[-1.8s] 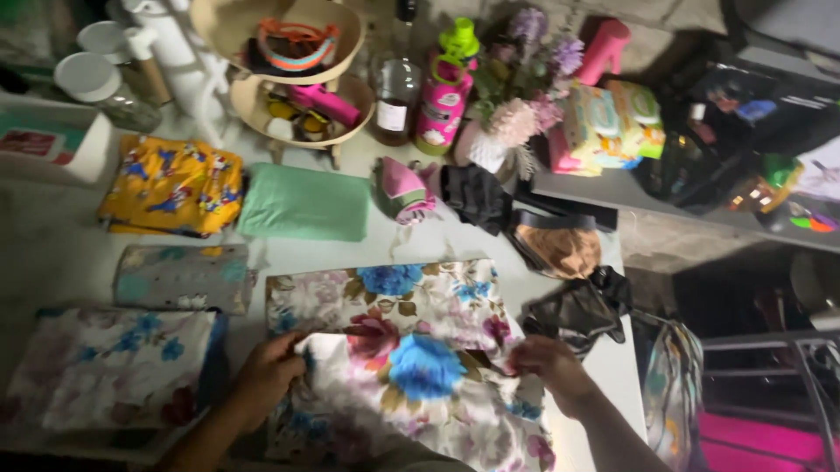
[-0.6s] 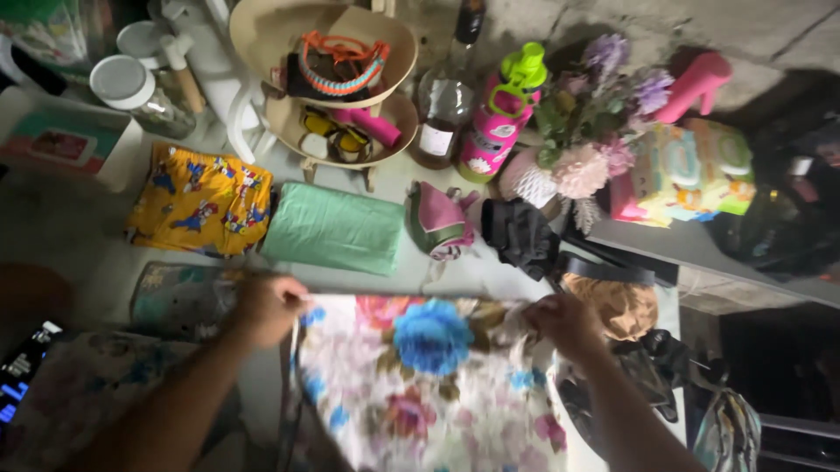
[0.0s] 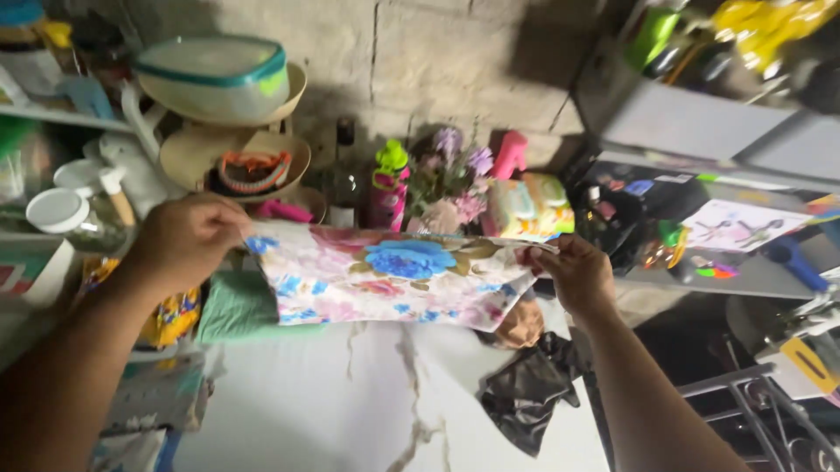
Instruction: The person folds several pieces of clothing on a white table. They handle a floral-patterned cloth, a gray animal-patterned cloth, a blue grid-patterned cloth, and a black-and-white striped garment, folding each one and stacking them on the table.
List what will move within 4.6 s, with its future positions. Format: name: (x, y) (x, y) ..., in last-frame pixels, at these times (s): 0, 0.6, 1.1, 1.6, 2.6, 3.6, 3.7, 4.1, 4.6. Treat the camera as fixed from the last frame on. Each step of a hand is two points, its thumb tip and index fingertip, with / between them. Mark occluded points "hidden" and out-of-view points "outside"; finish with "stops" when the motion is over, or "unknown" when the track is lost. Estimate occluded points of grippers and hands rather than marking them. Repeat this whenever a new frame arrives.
white floral cloth with large blue rose: (394, 275) (394, 363) (380, 430) (373, 439) (367, 444) (319, 440) (310, 436) (296, 445) (305, 446)
left hand: (239, 228)/(250, 227) (214, 357)/(242, 342) (275, 362)/(276, 342) (346, 458)/(327, 397) outside (296, 407)/(298, 385) (291, 394)/(283, 369) (265, 417)/(244, 377) outside
right hand: (532, 249)/(539, 253) (528, 328)/(522, 330) (489, 364)/(497, 350) (470, 466)/(479, 444) (468, 451)/(486, 453) outside/(280, 468) outside/(263, 459) outside outside/(313, 462)

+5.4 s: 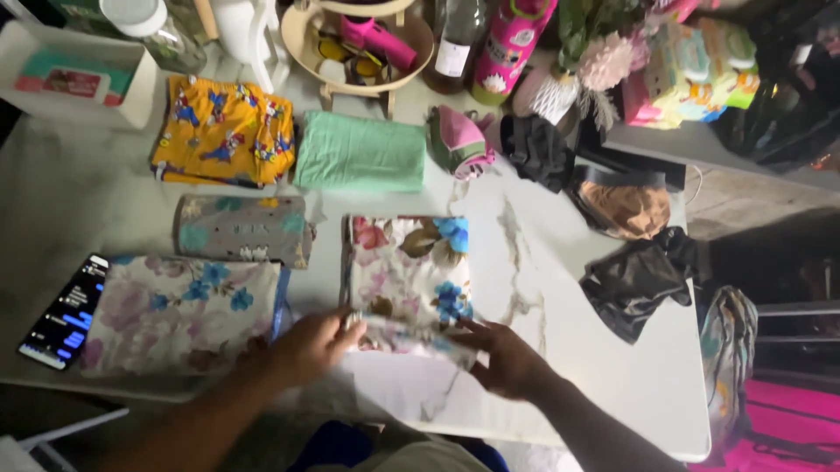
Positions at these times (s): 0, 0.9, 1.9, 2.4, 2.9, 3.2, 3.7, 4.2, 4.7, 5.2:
white floral cloth with large blue rose: (409, 286) (413, 258) (269, 264) (204, 324) (204, 317) (199, 320) (207, 307) stops
left hand: (363, 327)/(350, 347) (361, 231)/(360, 229) (195, 216)/(176, 196) (189, 324)/(151, 287) (198, 314)/(109, 273) (215, 300)/(206, 262) (193, 300)/(169, 261) (203, 283)/(170, 248) (306, 248)/(302, 217) (447, 250)/(438, 201)
right hand: (463, 358)/(440, 333) (458, 238)/(463, 259) (326, 267)/(313, 235) (251, 354)/(248, 297) (257, 359)/(255, 283) (231, 370)/(211, 278) (240, 367)/(236, 290) (268, 333)/(267, 265) (406, 270)/(435, 223) (539, 278)/(572, 239)

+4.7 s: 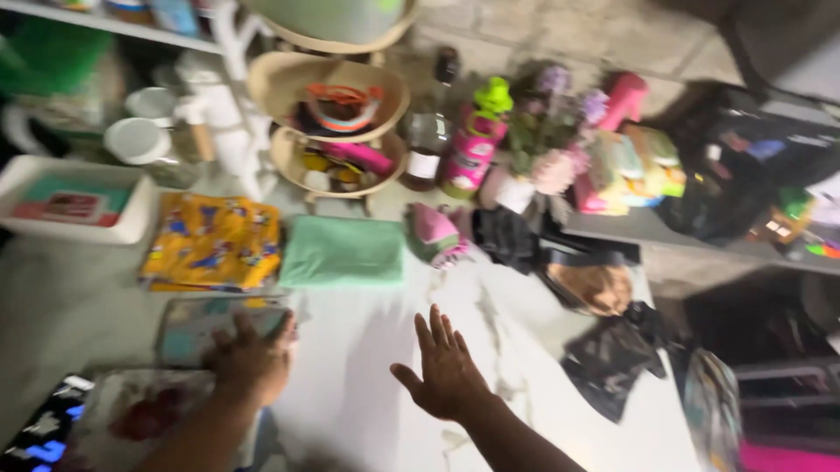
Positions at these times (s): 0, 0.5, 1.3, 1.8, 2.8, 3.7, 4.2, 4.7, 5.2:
gray animal-print pants: (711, 409) (711, 409) (711, 409) (704, 432) (729, 394) (539, 380) (572, 379) (552, 316) (552, 301)
left hand: (294, 347)/(289, 316) (433, 344)/(421, 296) (650, 417)/(677, 373) (666, 416)/(660, 368) (748, 386)/(735, 387) (500, 412)/(478, 363) (523, 361)/(525, 346) (445, 292)/(500, 287) (496, 300)/(498, 329)
right hand: (394, 367)/(420, 317) (522, 368)/(550, 326) outside/(708, 460) (678, 469)/(676, 471) outside/(837, 328) (579, 424)/(579, 426) (604, 315)/(597, 298) (652, 256)/(653, 226) (684, 228)/(653, 217)

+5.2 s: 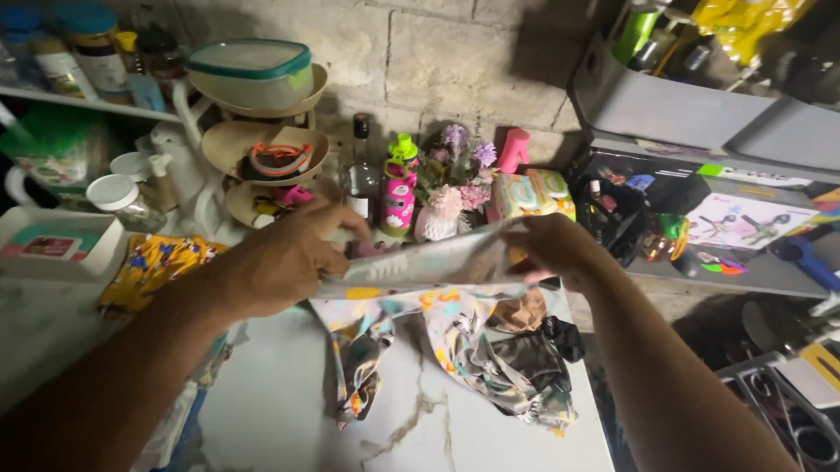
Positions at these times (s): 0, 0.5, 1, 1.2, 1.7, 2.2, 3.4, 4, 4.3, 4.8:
gray animal-print pants: (420, 291) (397, 261) (411, 303) (419, 307) (425, 293) (430, 266) (451, 213) (490, 199) (501, 212) (529, 260)
left hand: (333, 268)/(337, 292) (266, 178)/(269, 188) (418, 242)/(400, 233) (421, 234)/(420, 205) (397, 199)/(395, 159) (428, 279)/(422, 254) (363, 268)/(377, 264) (375, 272)/(397, 266) (378, 269)/(374, 278) (333, 337)/(353, 321)
right hand: (529, 230)/(509, 225) (544, 238)/(525, 238) (445, 203)/(437, 220) (403, 222)/(393, 219) (400, 198)/(420, 158) (400, 147)/(412, 119) (556, 85)/(572, 72) outside outside (826, 53)/(816, 74)

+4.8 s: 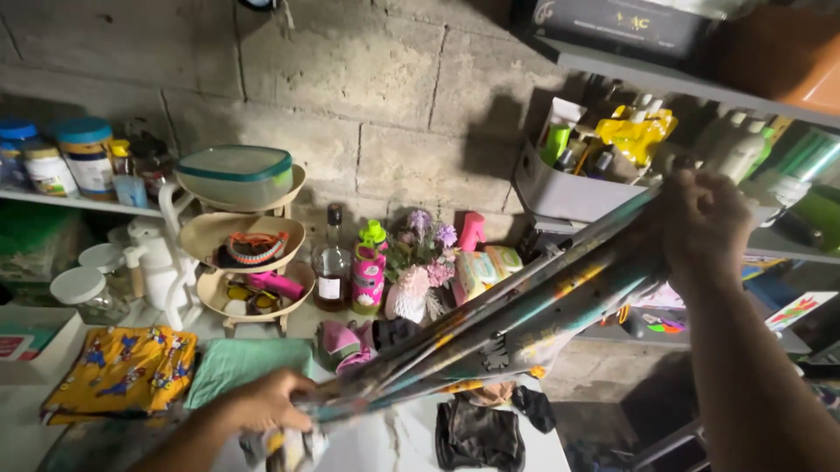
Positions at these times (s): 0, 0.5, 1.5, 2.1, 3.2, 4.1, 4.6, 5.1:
gray animal-print pants: (492, 334) (404, 408) outside outside outside outside outside outside
left hand: (308, 428)/(328, 408) (223, 396)/(218, 377) outside outside/(249, 443) outside outside/(209, 438) outside outside/(239, 464)
right hand: (682, 169)/(680, 182) (582, 402)/(575, 397) outside outside outside outside outside outside

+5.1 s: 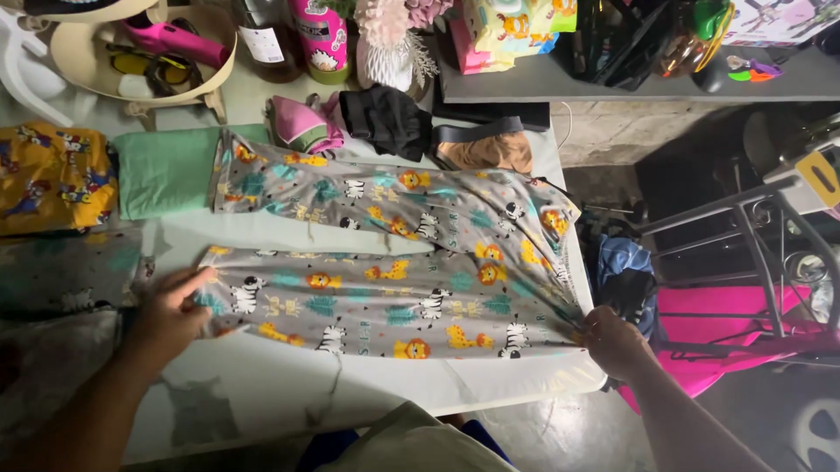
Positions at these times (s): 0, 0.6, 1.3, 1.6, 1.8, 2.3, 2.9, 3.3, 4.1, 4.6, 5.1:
gray animal-print pants: (420, 269) (421, 266) (411, 260) (410, 262) (411, 261) (407, 257) (408, 263) (415, 253) (397, 291) (388, 303) (383, 305)
left hand: (197, 307)/(210, 269) (218, 327)/(207, 264) (370, 340)/(359, 286) (309, 350)/(276, 280) (252, 307)/(225, 268) (209, 257)/(207, 267) (234, 164)/(208, 158) (242, 140)/(237, 152) (170, 264)/(167, 291) (209, 285)/(196, 285) (154, 333)/(202, 297)
right hand: (592, 335)/(587, 328) (595, 339)/(585, 329) (389, 343)/(399, 290) (431, 349)/(467, 280) (472, 335)/(511, 278) (474, 340)/(508, 280) (568, 211)/(574, 217) (584, 195)/(587, 211) (602, 324)/(599, 327) (566, 312)/(581, 304) (584, 329)/(581, 336)

